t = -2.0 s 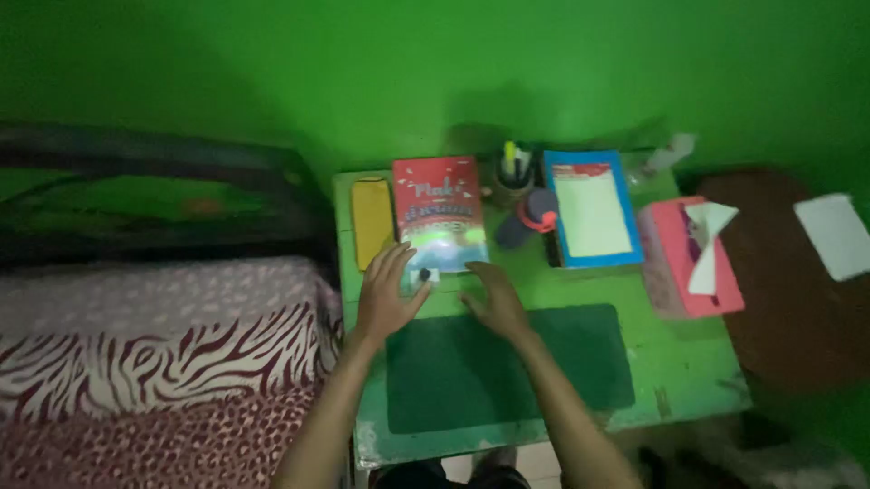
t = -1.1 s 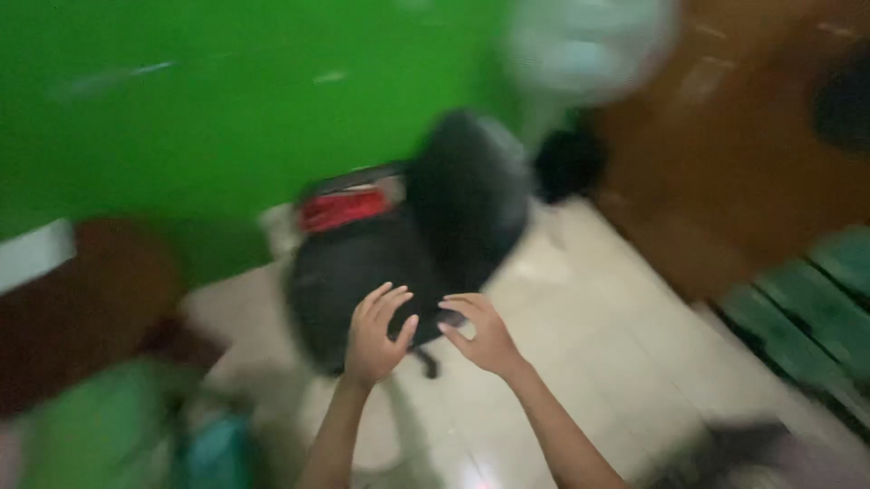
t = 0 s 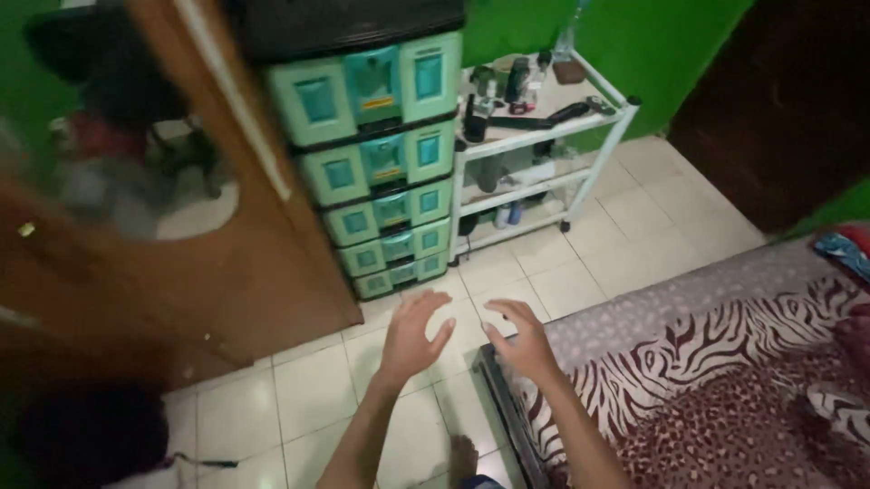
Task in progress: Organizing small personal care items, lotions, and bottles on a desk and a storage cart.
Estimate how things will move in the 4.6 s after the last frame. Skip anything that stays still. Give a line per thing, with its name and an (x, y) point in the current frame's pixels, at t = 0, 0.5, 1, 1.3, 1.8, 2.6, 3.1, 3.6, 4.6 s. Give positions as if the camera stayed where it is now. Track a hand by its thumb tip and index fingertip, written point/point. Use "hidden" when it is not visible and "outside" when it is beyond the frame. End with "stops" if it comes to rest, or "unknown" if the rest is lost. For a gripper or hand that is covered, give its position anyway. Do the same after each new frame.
small white-capped bottle: hidden hidden (488, 81) (488, 81) (487, 86) (485, 93) (488, 74) (493, 78) (499, 98)
light blue glass perfume bottle: hidden (482, 108) (482, 108) (482, 108) (482, 108) (482, 108) (482, 108) (482, 108) (485, 75)
left hand: (451, 323)/(447, 301) (471, 176)/(470, 160) (495, 103)/(494, 90) (499, 88)/(492, 84) (486, 73)/(476, 66) (495, 73)/(484, 69) (512, 66)/(492, 62) (503, 76)/(488, 78) (508, 91)/(496, 94)
right hand: (486, 327)/(489, 306) (491, 179)/(495, 164) (503, 113)/(507, 98) (503, 91)/(503, 78) (496, 80)/(489, 71) (492, 89)/(479, 91) (495, 73)/(483, 72) (500, 65)/(477, 69) (488, 83)/(476, 72)

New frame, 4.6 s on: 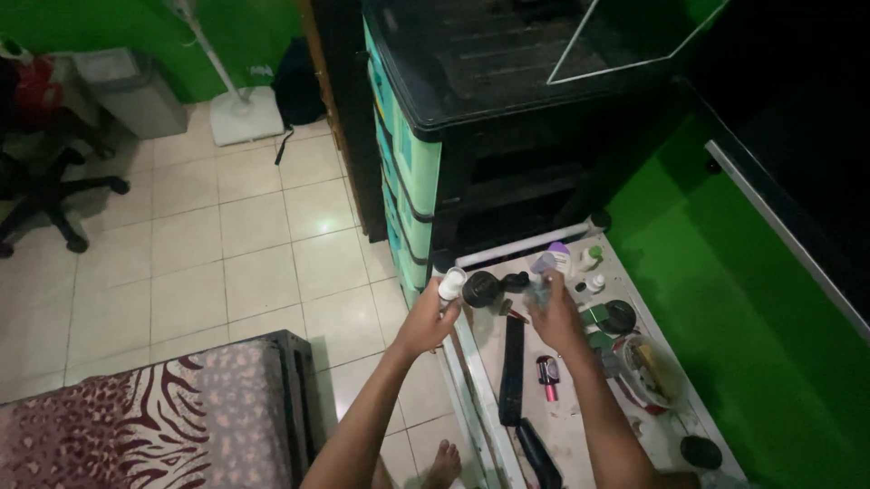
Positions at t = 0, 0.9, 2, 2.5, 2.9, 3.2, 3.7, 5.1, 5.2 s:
small white-capped bottle: (449, 289) (430, 282) (415, 286) (402, 278) (353, 282) (252, 256) (103, 199) outside outside
light blue glass perfume bottle: (538, 291) (462, 293) (439, 292) (428, 282) (383, 274) (318, 246) (169, 171) outside outside
left hand: (459, 302)/(454, 284) (443, 305)/(461, 271) (434, 312)/(440, 299) (425, 302)/(428, 291) (376, 294)/(375, 267) (276, 260)/(270, 257) (114, 208)/(117, 195) outside outside
right hand: (532, 301)/(542, 277) (459, 307)/(468, 269) (445, 314)/(450, 275) (462, 300)/(465, 269) (380, 289)/(376, 266) (319, 251)/(310, 229) (171, 166)/(157, 156) outside outside

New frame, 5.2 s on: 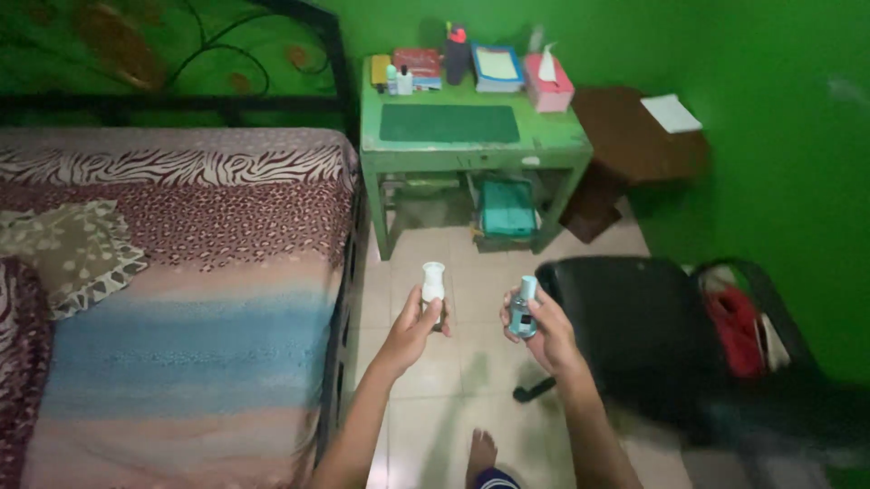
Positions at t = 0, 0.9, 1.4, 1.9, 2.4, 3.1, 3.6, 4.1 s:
small white-capped bottle: (432, 291) (427, 98) (427, 70) (424, 87) (423, 96) (419, 92) (416, 95) (416, 100)
light blue glass perfume bottle: (523, 311) (478, 94) (460, 60) (456, 68) (458, 89) stops
left hand: (437, 301)/(442, 300) (430, 100)/(432, 100) (433, 73)/(425, 67) (429, 88)/(421, 81) (425, 96)/(418, 89) (422, 94)/(415, 86) (420, 97)/(412, 90) (423, 110)/(409, 105)
right hand: (536, 298)/(517, 291) (479, 84)/(471, 84) (460, 54)/(455, 51) (453, 67)/(451, 61) (454, 86)/(454, 82) stops

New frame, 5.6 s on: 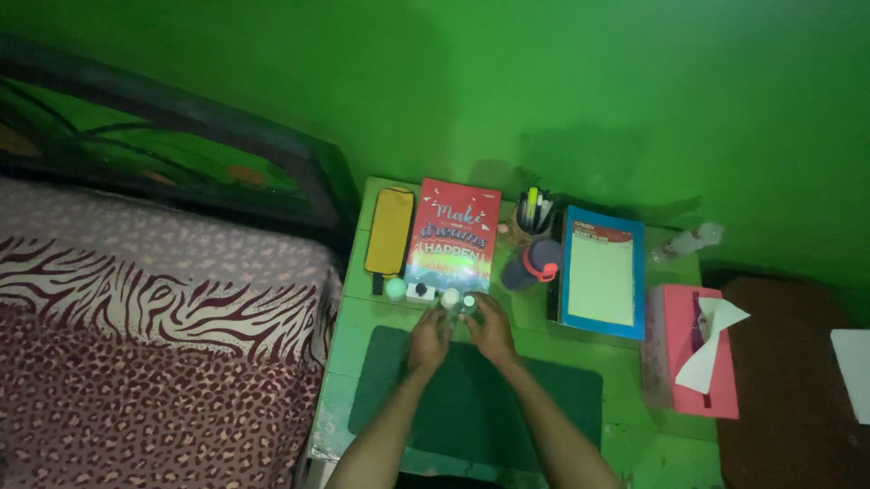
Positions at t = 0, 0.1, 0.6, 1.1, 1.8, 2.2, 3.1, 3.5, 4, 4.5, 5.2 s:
left hand: (450, 327)/(445, 311) (449, 326)/(445, 311) (443, 333)/(438, 314) (438, 342)/(438, 319) (438, 344)/(439, 321) (473, 349)/(477, 329) outside outside unknown
right hand: (462, 317)/(466, 293) (462, 317)/(467, 292) (456, 311)/(468, 275) (449, 307)/(447, 287) (454, 317)/(460, 282) (501, 348)/(513, 321) outside outside unknown

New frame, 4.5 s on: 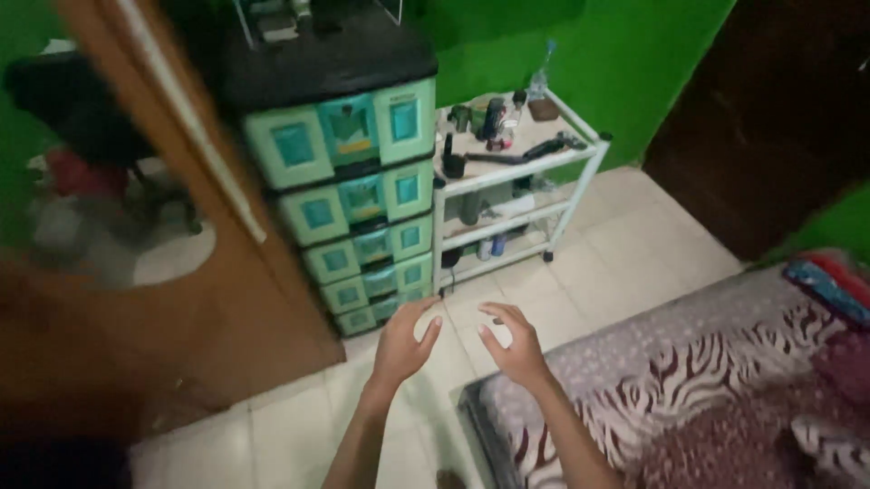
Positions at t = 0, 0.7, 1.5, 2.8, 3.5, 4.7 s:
round black jar with gold lettering: (453, 166) (453, 166) (457, 162) (441, 191) (447, 185) (421, 335)
black perfume bottle: (447, 144) (447, 144) (447, 144) (447, 144) (441, 150) (393, 261)
left hand: (439, 320)/(436, 299) (462, 164)/(461, 151) (474, 140)/(465, 129) (460, 169)/(436, 165) (467, 154)/(443, 155) (450, 283)/(422, 300)
right hand: (483, 330)/(483, 309) (481, 171)/(485, 155) (508, 118)/(502, 111) (463, 135)/(449, 124) (448, 152)/(437, 152) (406, 261)/(391, 262)

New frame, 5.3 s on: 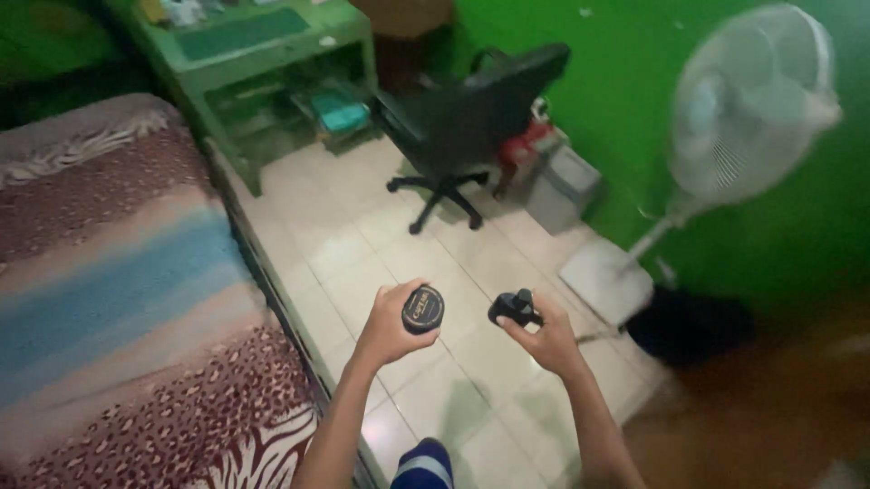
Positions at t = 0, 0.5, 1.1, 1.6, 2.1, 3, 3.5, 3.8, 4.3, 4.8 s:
round black jar with gold lettering: (423, 310) (352, 163) (286, 58) (249, 2) outside outside outside outside outside outside
black perfume bottle: (514, 308) (417, 161) (330, 59) (282, 13) outside outside outside outside outside (233, 6)
left hand: (435, 335)/(425, 284) (366, 180)/(348, 143) (301, 67)/(278, 41) (261, 11)/outside outside outside outside outside outside (176, 0)/outside
right hand: (502, 318)/(513, 302) (408, 169)/(414, 152) (330, 66)/(326, 49) (282, 15)/(277, 3) outside outside outside outside outside (234, 6)/outside

